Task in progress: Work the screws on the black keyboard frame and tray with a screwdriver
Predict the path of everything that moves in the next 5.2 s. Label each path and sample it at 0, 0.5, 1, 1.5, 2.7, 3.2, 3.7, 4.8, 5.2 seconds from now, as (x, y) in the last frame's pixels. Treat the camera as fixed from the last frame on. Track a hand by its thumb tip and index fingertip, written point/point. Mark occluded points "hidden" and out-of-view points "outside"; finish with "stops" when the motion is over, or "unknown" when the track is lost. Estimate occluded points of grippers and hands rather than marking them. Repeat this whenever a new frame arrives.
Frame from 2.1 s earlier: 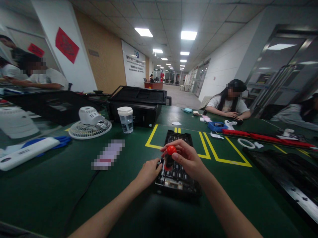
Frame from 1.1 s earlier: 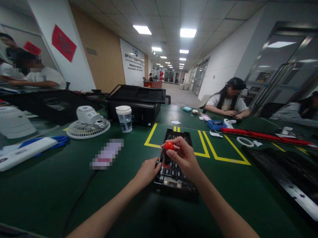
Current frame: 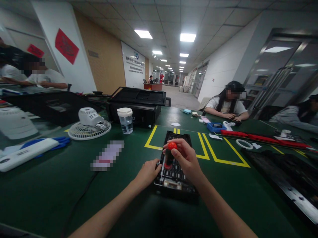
red and black screwdriver: (170, 153) (206, 159) (199, 197) (181, 146) (217, 139) (232, 157) (254, 184) (169, 157) (165, 154)
black keyboard frame: (177, 164) (176, 159) (176, 159) (170, 133) (169, 121) stops
black plastic tray: (284, 184) (284, 184) (284, 184) (284, 184) (284, 184) (284, 184) (255, 178) (183, 170) (179, 169)
left hand: (162, 164)/(162, 165) (160, 164)/(161, 162) (161, 162)/(161, 155) (168, 176)/(169, 178) (164, 169)/(164, 172) (167, 173)/(166, 175) (167, 176)/(167, 177) (159, 167)/(157, 160) (152, 160)/(152, 154)
right hand: (173, 150)/(170, 144) (195, 167)/(191, 151) (197, 192)/(194, 190) (178, 146)/(181, 145) (215, 137)/(217, 137) unknown

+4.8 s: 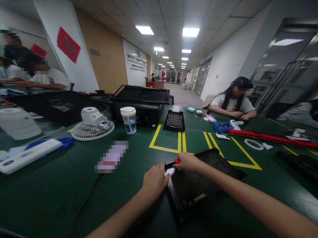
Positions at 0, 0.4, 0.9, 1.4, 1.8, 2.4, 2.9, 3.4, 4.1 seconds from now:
red and black screwdriver: (179, 161) (174, 158) (198, 157) (222, 155) (225, 155) (222, 156) (222, 158) (227, 160) (242, 166)
black plastic tray: (201, 182) (195, 179) (194, 182) (198, 183) (200, 180) (201, 179) (202, 179) stops
left hand: (169, 173)/(166, 165) (160, 165)/(160, 158) (162, 160)/(163, 156) (162, 158)/(163, 156) (163, 156)/(164, 155) (183, 174)/(186, 169) (183, 179)/(181, 182) (180, 177)/(180, 180) (185, 176)/(184, 174)
right hand: (174, 166)/(180, 165) (170, 162)/(175, 159) (179, 148)/(184, 151) (213, 133)/(215, 141) (219, 134)/(222, 142) (216, 136)/(220, 143) (214, 138)/(219, 145) (224, 137)/(228, 145) (267, 143)/(260, 156)

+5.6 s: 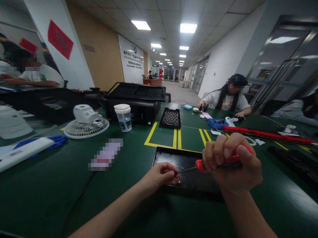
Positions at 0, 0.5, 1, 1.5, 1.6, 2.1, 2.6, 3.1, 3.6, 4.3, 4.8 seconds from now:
red and black screwdriver: (214, 163) (215, 161) (205, 159) (199, 159) (200, 159) (198, 157) (198, 156) (197, 157) stops
left hand: (176, 173)/(176, 171) (169, 161)/(171, 160) (156, 159)/(154, 153) (156, 160)/(153, 160) (156, 159)/(154, 159) (157, 156)/(155, 157) stops
right hand: (240, 146)/(233, 159) (239, 141)/(234, 153) (209, 139)/(212, 149) (198, 141)/(201, 149) (198, 140)/(201, 149) (196, 140)/(200, 148) (196, 139)/(199, 147) (194, 140)/(197, 148) (198, 144)/(194, 152) (196, 145)/(190, 151) (198, 144)/(194, 147)

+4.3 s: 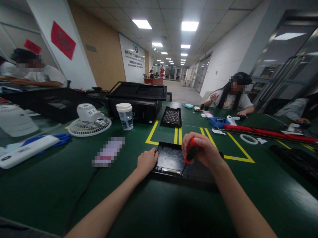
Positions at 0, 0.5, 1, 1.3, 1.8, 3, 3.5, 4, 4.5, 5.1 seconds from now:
right hand: (193, 140)/(188, 146) (195, 139)/(192, 142) (195, 138)/(191, 141) (197, 136)/(187, 139) (199, 138)/(190, 140) (199, 139)/(196, 139) (198, 139)/(196, 140) (197, 138)/(199, 138) (196, 138)/(192, 140) (195, 136)/(192, 138)

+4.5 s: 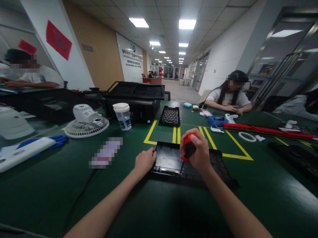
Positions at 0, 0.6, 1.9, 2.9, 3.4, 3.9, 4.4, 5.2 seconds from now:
right hand: (190, 136)/(187, 139) (189, 134)/(187, 137) (192, 136)/(185, 135) (189, 134)/(185, 134) (191, 134)/(189, 136) (189, 133)/(190, 135) (187, 135)/(194, 135) (195, 137)/(185, 134)

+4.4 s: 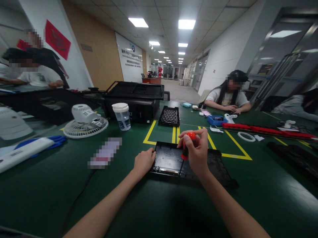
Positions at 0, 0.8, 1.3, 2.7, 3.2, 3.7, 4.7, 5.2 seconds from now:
right hand: (186, 135)/(193, 136) (193, 137)/(184, 134) (193, 137)/(184, 136) (188, 137)/(186, 137) (188, 137)/(188, 136) (188, 138)/(190, 137) (187, 138)/(196, 136) (184, 139)/(195, 137)

